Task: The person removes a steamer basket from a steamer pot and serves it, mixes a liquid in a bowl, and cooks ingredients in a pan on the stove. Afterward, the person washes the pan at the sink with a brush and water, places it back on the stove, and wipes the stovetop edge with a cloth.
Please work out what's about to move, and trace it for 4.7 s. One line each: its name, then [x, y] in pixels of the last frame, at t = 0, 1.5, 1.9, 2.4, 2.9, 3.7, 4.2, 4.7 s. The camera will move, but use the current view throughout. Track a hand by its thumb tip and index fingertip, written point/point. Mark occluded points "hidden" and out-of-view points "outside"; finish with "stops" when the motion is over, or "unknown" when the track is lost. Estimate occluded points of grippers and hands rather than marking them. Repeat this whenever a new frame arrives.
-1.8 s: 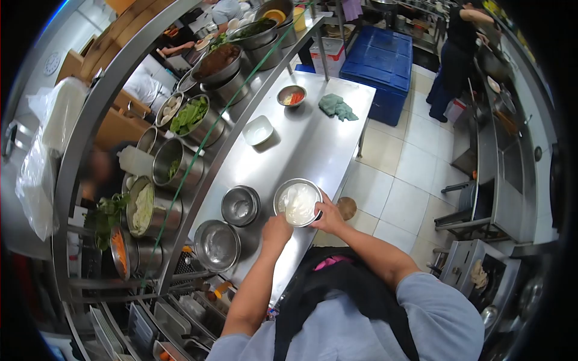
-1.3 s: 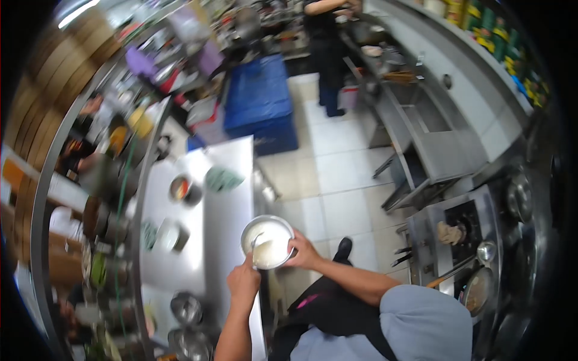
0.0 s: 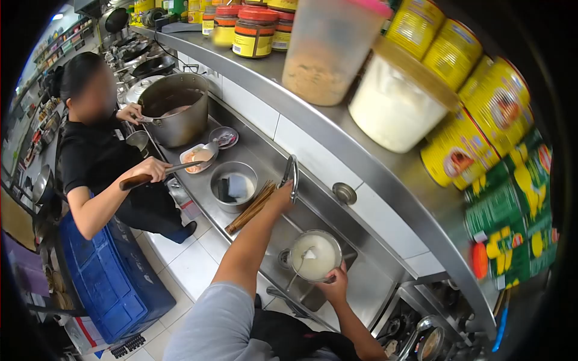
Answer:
steel mixing bowl of white liquid: [315, 255] [326, 258] [361, 297] [371, 309] [369, 307] [373, 310] [374, 312] [367, 306]
metal mixing spoon: [302, 263] [302, 263] [360, 293] [363, 300] [365, 306] [369, 306] [372, 306] [366, 308]
left hand: [292, 196]/[293, 189] [302, 238]/[294, 236] [351, 302]/[349, 299] [370, 300]/[366, 297] [356, 311]/[353, 305] [366, 302]/[362, 299] [363, 307]/[360, 304] [364, 299]/[362, 295]
right hand: [313, 281]/[329, 278] [321, 279]/[338, 278] [352, 315]/[365, 313] [359, 326]/[370, 321] [357, 323]/[368, 319] [360, 325]/[371, 321] [361, 326]/[372, 324] [355, 320]/[366, 314]

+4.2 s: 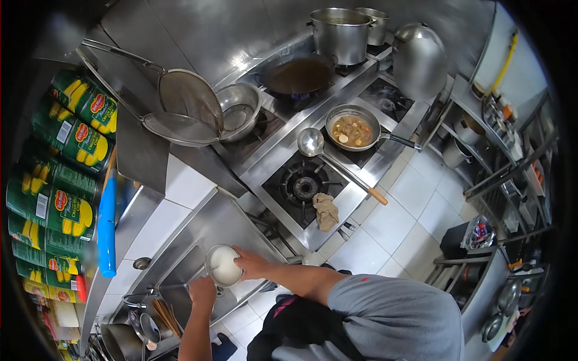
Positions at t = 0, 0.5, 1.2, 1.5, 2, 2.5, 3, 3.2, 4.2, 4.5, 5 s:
left hand: [209, 284]/[208, 284] [206, 277]/[205, 275] [214, 293]/[216, 285] [203, 284]/[205, 281] [200, 276]/[200, 274] [209, 289]/[208, 286] [210, 273]/[209, 271] [205, 272]/[206, 272] [205, 290]/[209, 281] [210, 275]/[210, 274] [207, 280]/[208, 277]

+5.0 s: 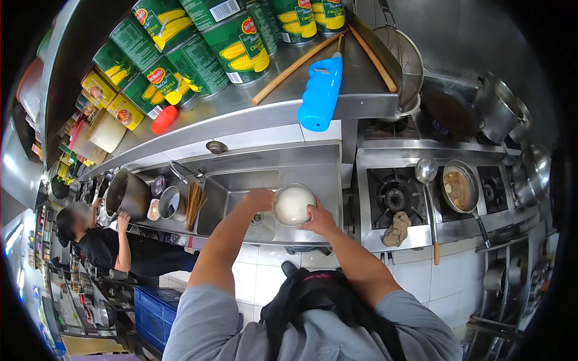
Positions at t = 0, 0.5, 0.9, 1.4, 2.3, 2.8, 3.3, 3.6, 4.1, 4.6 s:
metal mixing spoon: [276, 200] [282, 203] hidden hidden [275, 201] [276, 202] [276, 202] [277, 203] [275, 214] [279, 197]
left hand: [270, 204]/[272, 202] [273, 215]/[278, 212] [286, 211]/[286, 209] [267, 211]/[270, 209] [267, 211]/[268, 210] [277, 196]/[277, 195] [268, 211]/[270, 209] [263, 215]/[264, 213] [270, 221]/[268, 222] [272, 207]/[271, 207]

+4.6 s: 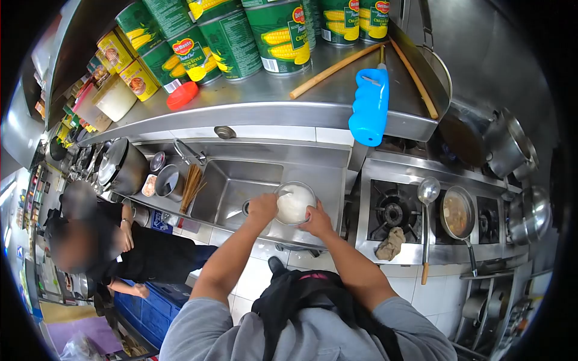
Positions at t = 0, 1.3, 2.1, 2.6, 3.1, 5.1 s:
metal mixing spoon: [283, 194] [281, 211] stops
left hand: [274, 202]/[273, 203] [203, 161]/[202, 159] [206, 157]/[209, 155] [236, 205]/[237, 204] [361, 283]/[360, 282] unknown
right hand: [298, 227]/[310, 218] [291, 213]/[291, 198] [218, 192]/[216, 186] [369, 276]/[366, 278] [457, 357]/[455, 360] unknown

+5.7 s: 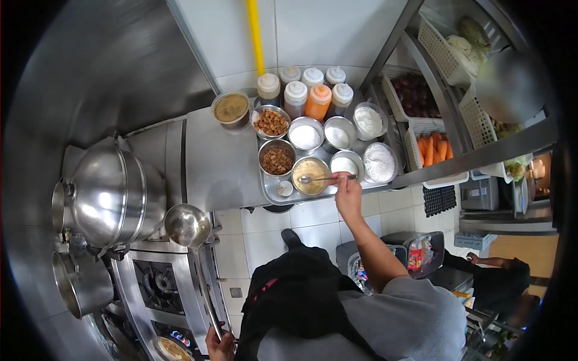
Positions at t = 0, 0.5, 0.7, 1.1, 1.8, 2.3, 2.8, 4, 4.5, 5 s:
long steel ladle with wooden handle: [201, 271] [211, 318] [216, 334] [226, 354] [226, 311] [236, 284] [239, 300] outside outside outside
metal seasoning spoon: [322, 179] [260, 207] [197, 264] [159, 349] [299, 197] [361, 172] [356, 174] [160, 326] hidden hidden
left hand: [227, 332]/[220, 323] [244, 346]/[241, 339] [253, 354]/[249, 348] outside/[260, 359] [247, 353]/[242, 346] [241, 340]/[238, 330] [251, 344]/[249, 338] outside outside outside
right hand: [343, 174]/[334, 177] [281, 194]/[277, 194] [201, 251]/[199, 249] [153, 340]/[155, 341] [329, 192]/[318, 193] [379, 167]/[371, 171] [386, 172]/[374, 174] [162, 323]/[161, 318] [359, 148]/[360, 136] [368, 152]/[366, 153]

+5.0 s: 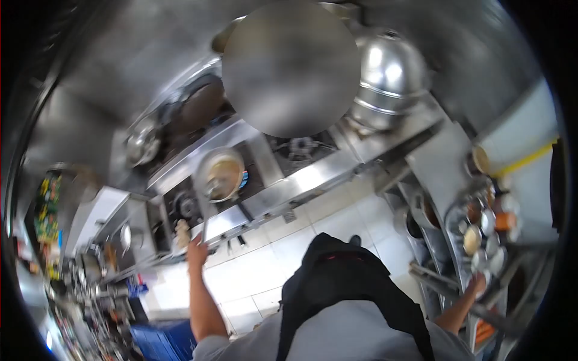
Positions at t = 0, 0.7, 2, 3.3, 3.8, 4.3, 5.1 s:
long steel ladle with wooden handle: [207, 215] [215, 194] [224, 198] [255, 193] stops
left hand: [204, 244]/[199, 233] [209, 215]/[203, 207] [215, 221]/[212, 216] [138, 250]/[139, 251] [128, 247]/[129, 247] [124, 241]/[125, 241] [134, 248]/[137, 247]
right hand: [482, 272]/[480, 272] [429, 282]/[434, 280] [263, 196]/[265, 196] [131, 242]/[131, 235] [134, 245]/[135, 237] stops

